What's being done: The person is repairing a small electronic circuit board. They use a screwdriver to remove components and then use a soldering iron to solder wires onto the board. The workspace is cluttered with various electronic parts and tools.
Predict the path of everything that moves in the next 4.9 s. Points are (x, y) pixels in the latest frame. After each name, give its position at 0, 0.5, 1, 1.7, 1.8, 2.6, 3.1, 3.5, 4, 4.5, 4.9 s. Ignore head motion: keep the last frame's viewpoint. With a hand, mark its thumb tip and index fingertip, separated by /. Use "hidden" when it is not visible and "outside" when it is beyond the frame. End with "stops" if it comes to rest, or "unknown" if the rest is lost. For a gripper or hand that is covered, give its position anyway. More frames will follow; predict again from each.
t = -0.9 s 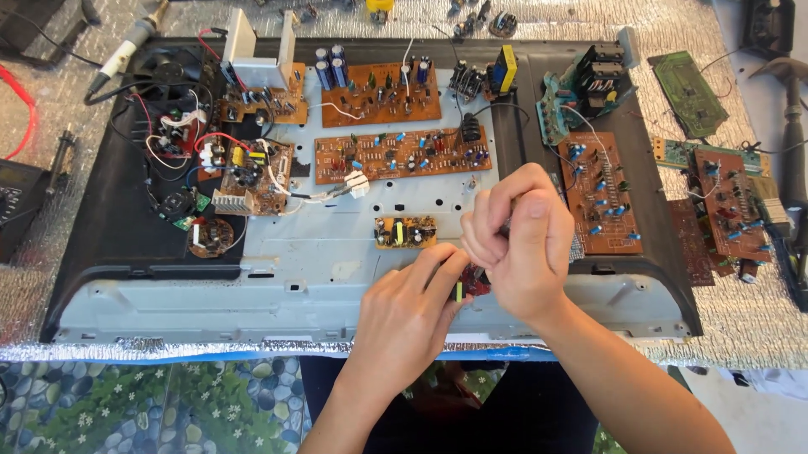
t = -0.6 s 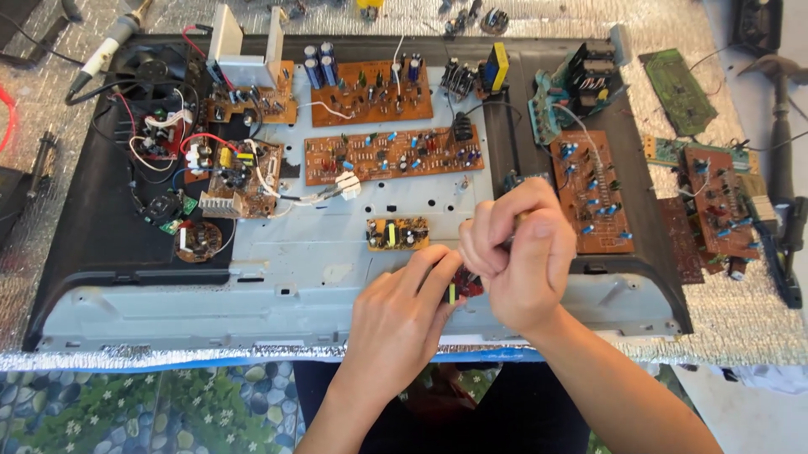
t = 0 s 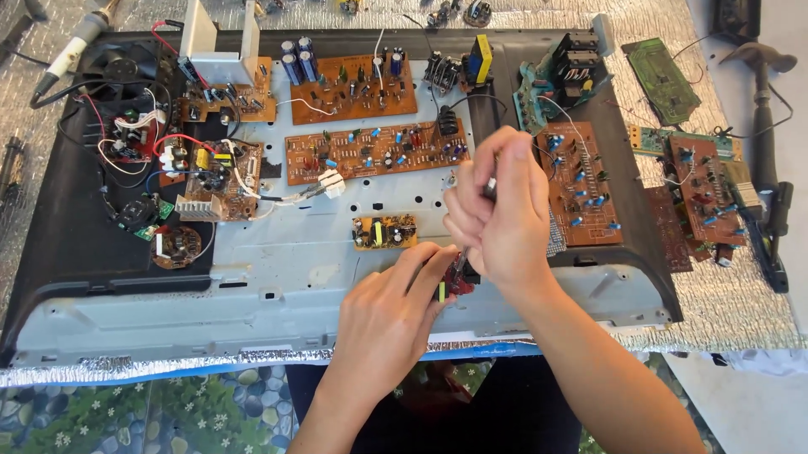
metal screwdriver with brass end cap: (477, 221) (487, 209) (487, 224) (489, 223) (497, 218) (465, 218) (426, 230) (441, 240) (423, 220) (436, 212) (472, 212)
right hand: (513, 145)/(478, 182) (532, 146)/(491, 185) (522, 178)/(483, 209) (542, 180)/(493, 208) (554, 179)/(501, 205) (492, 195)/(456, 222) (447, 213)/(425, 229) (473, 227)/(440, 247) (445, 184)/(425, 227) (455, 176)/(428, 223) (503, 189)/(458, 221)

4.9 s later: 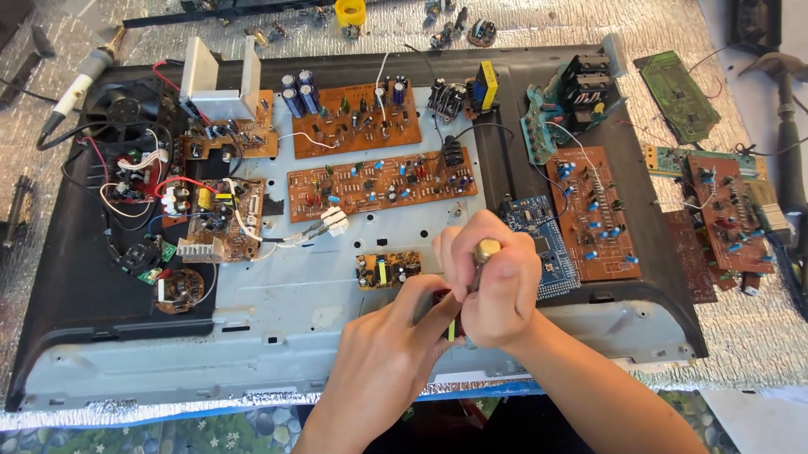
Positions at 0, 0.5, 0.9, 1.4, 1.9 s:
metal screwdriver with brass end cap: (473, 272) (475, 271) (441, 256) (442, 259) (457, 253)
left hand: (452, 333)/(458, 296) (448, 329)/(460, 293) (448, 333)/(447, 311) (450, 335)/(450, 309) (439, 339)/(453, 301)
right hand: (505, 255)/(460, 277) (512, 256)/(465, 274) (436, 221)/(429, 273) (454, 220)/(434, 268) (473, 216)/(443, 253)

